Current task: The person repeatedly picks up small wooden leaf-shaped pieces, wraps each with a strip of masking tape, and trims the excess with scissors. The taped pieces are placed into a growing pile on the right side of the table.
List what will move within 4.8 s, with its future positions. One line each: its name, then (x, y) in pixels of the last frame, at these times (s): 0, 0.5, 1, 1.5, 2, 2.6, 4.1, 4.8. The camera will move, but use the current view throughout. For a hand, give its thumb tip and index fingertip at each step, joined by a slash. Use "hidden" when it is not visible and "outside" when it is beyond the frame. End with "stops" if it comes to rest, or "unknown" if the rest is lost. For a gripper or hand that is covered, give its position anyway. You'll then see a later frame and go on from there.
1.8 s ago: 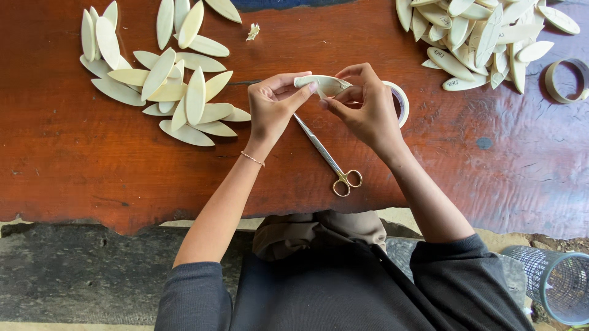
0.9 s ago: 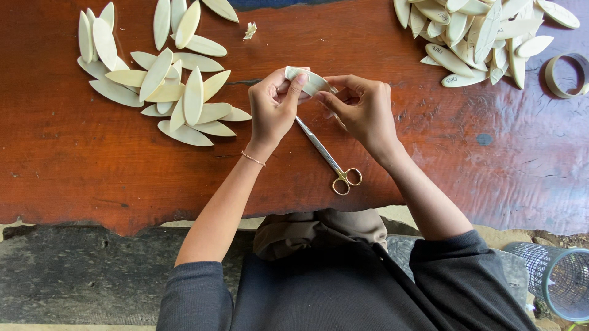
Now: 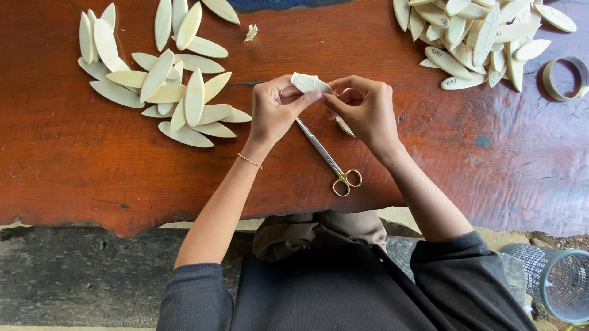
leaf-shaped wooden piece: (312, 85) (307, 82) (300, 80) (308, 74) (306, 76) (294, 69) (277, 69) (277, 73)
roll of masking tape: (352, 112) (353, 109) (354, 111) (355, 114) (352, 115) (350, 106) (381, 91) (381, 91)
left hand: (323, 90)/(318, 78) (306, 80)/(304, 75) (302, 78)/(299, 70) (316, 79)/(315, 79) (317, 89)/(313, 84) (305, 78)/(303, 77) (284, 68)/(290, 57) (286, 76)/(289, 68)
right hand: (320, 98)/(323, 89) (322, 104)/(329, 88) (323, 96)/(324, 89) (325, 97)/(327, 92) (321, 100)/(323, 98) (334, 82)/(337, 70) (335, 186)/(349, 166) (346, 196)/(343, 176)

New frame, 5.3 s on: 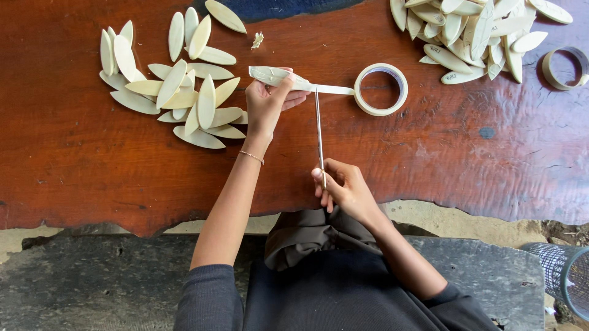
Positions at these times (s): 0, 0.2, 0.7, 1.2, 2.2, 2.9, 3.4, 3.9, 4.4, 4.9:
leaf-shaped wooden piece: (280, 79) (280, 78) (280, 78) (267, 73) (296, 91) (308, 82) (308, 87) (314, 92) (310, 75) (280, 68)
gold-handled steel scissors: (321, 152) (315, 147) (314, 145) (309, 139) (356, 65) (365, 62) (365, 59) (380, 64) (348, 67) (328, 126)
left hand: (292, 80)/(291, 71) (292, 78)/(291, 71) (290, 75)/(290, 70) (277, 68)/(280, 64) (321, 92)/(318, 86) (311, 84)/(317, 78) (292, 78)/(316, 80) (313, 99)/(316, 87) (325, 98)/(317, 85) (298, 70)/(293, 69)
right hand: (315, 172)/(312, 181) (307, 167)/(305, 175) (306, 165)/(304, 173) (307, 155)/(309, 173) (322, 98)/(328, 92) (325, 92)/(330, 94) (324, 95)/(329, 96) (338, 88)/(348, 81) (323, 108)/(326, 106) (313, 160)/(322, 159)

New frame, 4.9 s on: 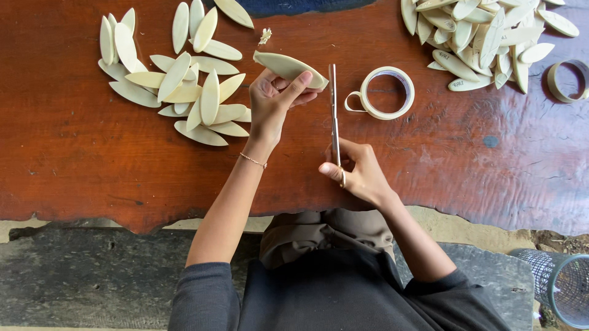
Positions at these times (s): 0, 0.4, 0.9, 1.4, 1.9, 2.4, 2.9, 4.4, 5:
leaf-shaped wooden piece: (291, 70) (292, 73) (296, 73) (295, 71) (305, 84) (347, 111) (321, 101) (311, 102) (313, 102)
gold-handled steel scissors: (336, 131) (329, 130) (330, 133) (335, 138) (375, 103) (404, 83) (359, 98) (349, 119) (358, 108)
left hand: (310, 73)/(303, 71) (310, 74)/(305, 75) (309, 76)/(305, 75) (310, 77)/(305, 74) (326, 99)/(318, 85) (339, 129)/(340, 117) (322, 90)/(323, 85) stops
right hand: (319, 165)/(327, 164) (312, 166)/(325, 169) (316, 171)/(328, 175) (324, 174)/(339, 180) (342, 131)/(342, 136) (363, 109)/(365, 110) (336, 137)/(344, 140) (340, 159)/(353, 159) (344, 147)/(361, 156)

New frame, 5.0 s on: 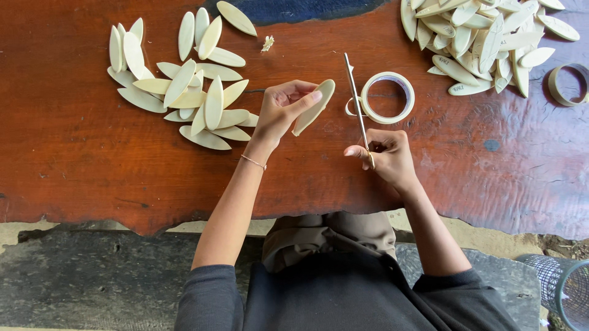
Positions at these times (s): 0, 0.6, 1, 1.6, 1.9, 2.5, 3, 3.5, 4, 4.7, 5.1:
leaf-shaped wooden piece: (314, 107) (301, 76) (299, 76) (299, 77) (300, 79) (299, 78) (311, 76) (320, 93) (316, 89) (319, 108) (319, 108)
gold-handled steel scissors: (359, 112) (340, 134) (338, 136) (337, 135) (338, 136) (348, 129) (347, 121) (337, 114) (356, 102) (373, 77) (364, 89)
left hand: (319, 93)/(322, 87) (286, 68)/(285, 72) (287, 69)/(285, 73) (287, 71)/(285, 73) (287, 71)/(286, 73) (287, 70)/(286, 72) (306, 79)/(302, 67) (321, 87)/(317, 85) (318, 85)/(315, 81) (318, 80)/(320, 70) (323, 95)/(326, 90)
right hand: (345, 150)/(362, 159) (328, 173)/(340, 173) (330, 174)/(345, 175) (331, 173)/(347, 176) (330, 176)/(347, 180) (334, 166)/(351, 175) (321, 155)/(326, 159) (314, 145)/(322, 152) (328, 136)/(338, 153) (374, 107)/(406, 70) (377, 115)/(403, 75)

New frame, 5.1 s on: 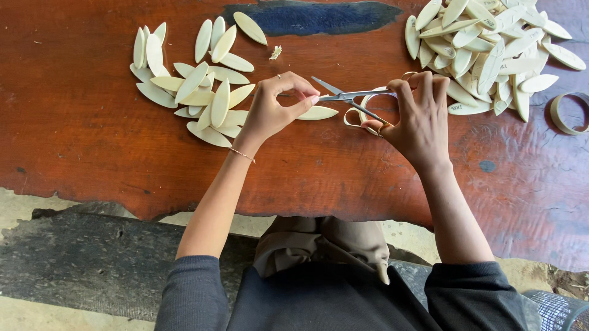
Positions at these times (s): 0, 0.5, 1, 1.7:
gold-handled steel scissors: (357, 99) (348, 114) (336, 136) (338, 160)
left hand: (316, 101)/(318, 96) (311, 118)/(312, 122) (271, 46)/(268, 56) (297, 111)/(299, 95)
right hand: (369, 125)/(392, 88) (366, 140)/(379, 95) (339, 159)/(355, 112) (367, 177)/(361, 161)

